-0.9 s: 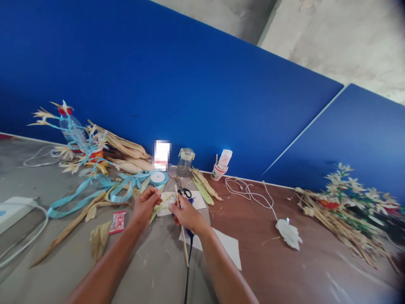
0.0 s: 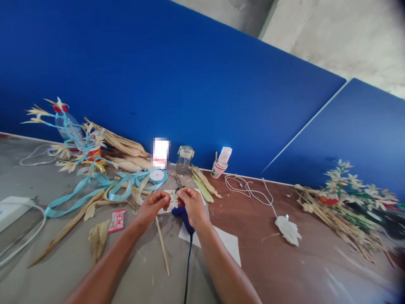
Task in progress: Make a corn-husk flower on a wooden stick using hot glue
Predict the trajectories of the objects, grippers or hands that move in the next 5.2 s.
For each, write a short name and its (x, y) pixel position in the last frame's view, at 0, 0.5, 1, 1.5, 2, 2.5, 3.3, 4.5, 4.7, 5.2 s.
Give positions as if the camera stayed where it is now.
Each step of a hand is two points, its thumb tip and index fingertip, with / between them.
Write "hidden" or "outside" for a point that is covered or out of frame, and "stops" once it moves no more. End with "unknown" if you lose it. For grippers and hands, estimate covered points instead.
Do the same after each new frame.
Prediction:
black-handled scissors: (180, 183) (180, 183) (180, 183) (180, 183) (180, 183) (180, 183) (174, 186) (175, 178) (168, 197) (156, 211)
small corn-husk petal: (173, 198) (172, 198) (172, 198) (170, 199) (171, 199) (158, 191) (152, 190) (151, 191) (150, 191) (153, 195)
left hand: (170, 197)/(169, 202) (174, 200)/(170, 204) (171, 199)/(169, 203) (170, 198)/(170, 198) (171, 200)/(170, 204) (160, 190)/(159, 192) (155, 187)/(153, 188) (154, 187)/(152, 188) (152, 186)/(150, 187) (153, 186)/(149, 188)
right hand: (179, 191)/(179, 195) (174, 193)/(174, 198) (174, 194)/(174, 198) (170, 201)/(171, 208) (171, 206)/(170, 212) (175, 199)/(174, 199) (180, 191)/(180, 188) (182, 181)/(182, 175) (174, 196)/(170, 193) (158, 214)/(158, 208)

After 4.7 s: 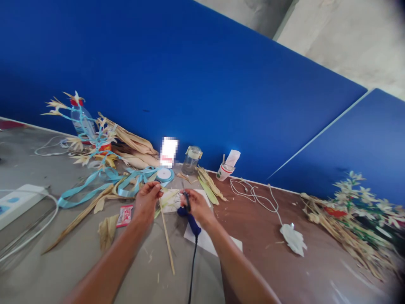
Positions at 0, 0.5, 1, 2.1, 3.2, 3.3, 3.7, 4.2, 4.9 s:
black-handled scissors: (187, 198) (170, 210) (168, 210) (168, 211) (169, 211) (169, 211) (168, 212) (187, 194) (191, 187)
small corn-husk petal: (159, 189) (162, 193) (164, 195) (163, 194) (165, 196) (165, 196) (165, 196) (161, 192) (163, 188)
right hand: (182, 196)/(178, 192) (166, 212)/(166, 206) (165, 210)/(164, 204) (164, 212)/(163, 207) (165, 209)/(162, 205) (165, 210)/(162, 206) (167, 211)/(162, 207) (182, 199)/(185, 193) (191, 183)/(189, 184)

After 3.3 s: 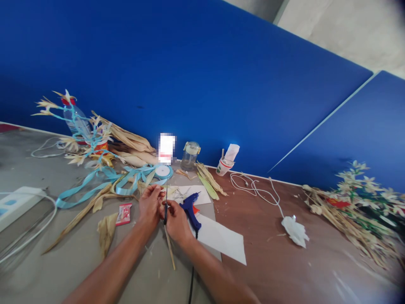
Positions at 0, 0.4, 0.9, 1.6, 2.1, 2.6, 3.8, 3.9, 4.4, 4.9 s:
black-handled scissors: (166, 208) (166, 209) (184, 191) (189, 183) (201, 182) stops
small corn-husk petal: (163, 193) (163, 194) (159, 189) (161, 185) (167, 190) (175, 188) (188, 180) (188, 179) (175, 186) (181, 182)
left hand: (163, 185)/(159, 187) (162, 185)/(158, 187) (161, 183)/(158, 184) (165, 183)/(159, 180) (169, 188)/(165, 182) (161, 184)/(161, 183) (170, 200)/(171, 202) (168, 197)/(169, 199) (165, 184)/(164, 185) (159, 179)/(161, 178)
right hand: (163, 207)/(160, 203) (165, 208)/(160, 204) (180, 196)/(183, 189) (190, 179)/(188, 180) (167, 195)/(170, 197) (174, 189)/(175, 191) (187, 181)/(187, 183) (187, 180)/(187, 183) (176, 193)/(178, 195) (181, 183)/(182, 186)

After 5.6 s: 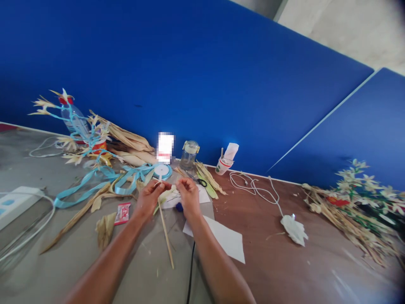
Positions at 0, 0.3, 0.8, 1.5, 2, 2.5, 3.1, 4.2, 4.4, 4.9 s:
small corn-husk petal: (178, 182) (179, 181) (175, 186) (175, 188) (174, 188) (171, 191) hidden hidden hidden hidden
rolled corn-husk flower piece: (160, 180) (169, 188) (167, 185) (168, 185) (167, 185) (164, 182) (163, 181) (163, 182) (162, 182) (156, 181)
left hand: (166, 184)/(168, 185) (173, 190)/(174, 193) (171, 189)/(170, 192) (171, 189)/(171, 193) (171, 189)/(170, 190) (166, 186)/(163, 191) (167, 184)/(163, 188) (166, 186)/(163, 189) (165, 185)/(162, 188) (160, 183)/(156, 183)
right hand: (177, 182)/(177, 184) (179, 181)/(180, 182) (177, 183)/(179, 183) (174, 183)/(177, 183) (174, 184)/(177, 185) (174, 184)/(176, 185) (173, 195)/(172, 197) (185, 220)/(194, 208) (184, 209)/(189, 201) (170, 201)/(171, 200)

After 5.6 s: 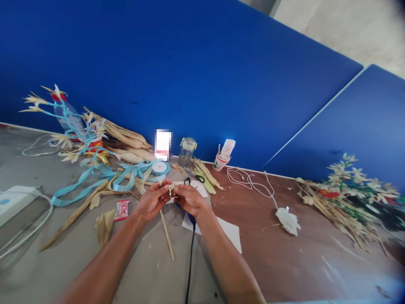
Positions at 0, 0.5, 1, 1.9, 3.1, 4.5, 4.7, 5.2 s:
left hand: (170, 186)/(171, 183) (172, 189)/(170, 188) (169, 184)/(169, 185) (172, 187)/(170, 189) stops

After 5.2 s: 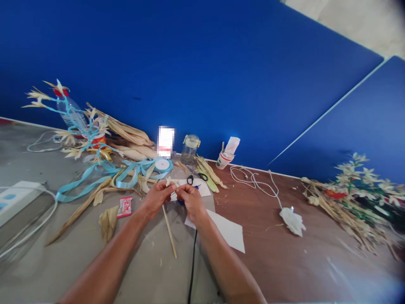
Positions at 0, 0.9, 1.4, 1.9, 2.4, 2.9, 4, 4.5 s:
blue hot glue gun: (189, 198) (189, 205) (189, 201) (203, 198) (201, 194) (197, 200) (192, 202) (192, 203)
left hand: (179, 186)/(174, 190) (175, 184)/(170, 188) (172, 185)/(169, 187) (171, 183)/(167, 187) (171, 182)/(166, 185) (172, 183)/(168, 186) stops
right hand: (176, 190)/(177, 192) (188, 193)/(190, 189) (188, 211)/(193, 192) (197, 203)/(201, 192) (193, 204)/(189, 200) (186, 212)/(185, 210) (186, 213)/(184, 214) (186, 214)/(186, 216)

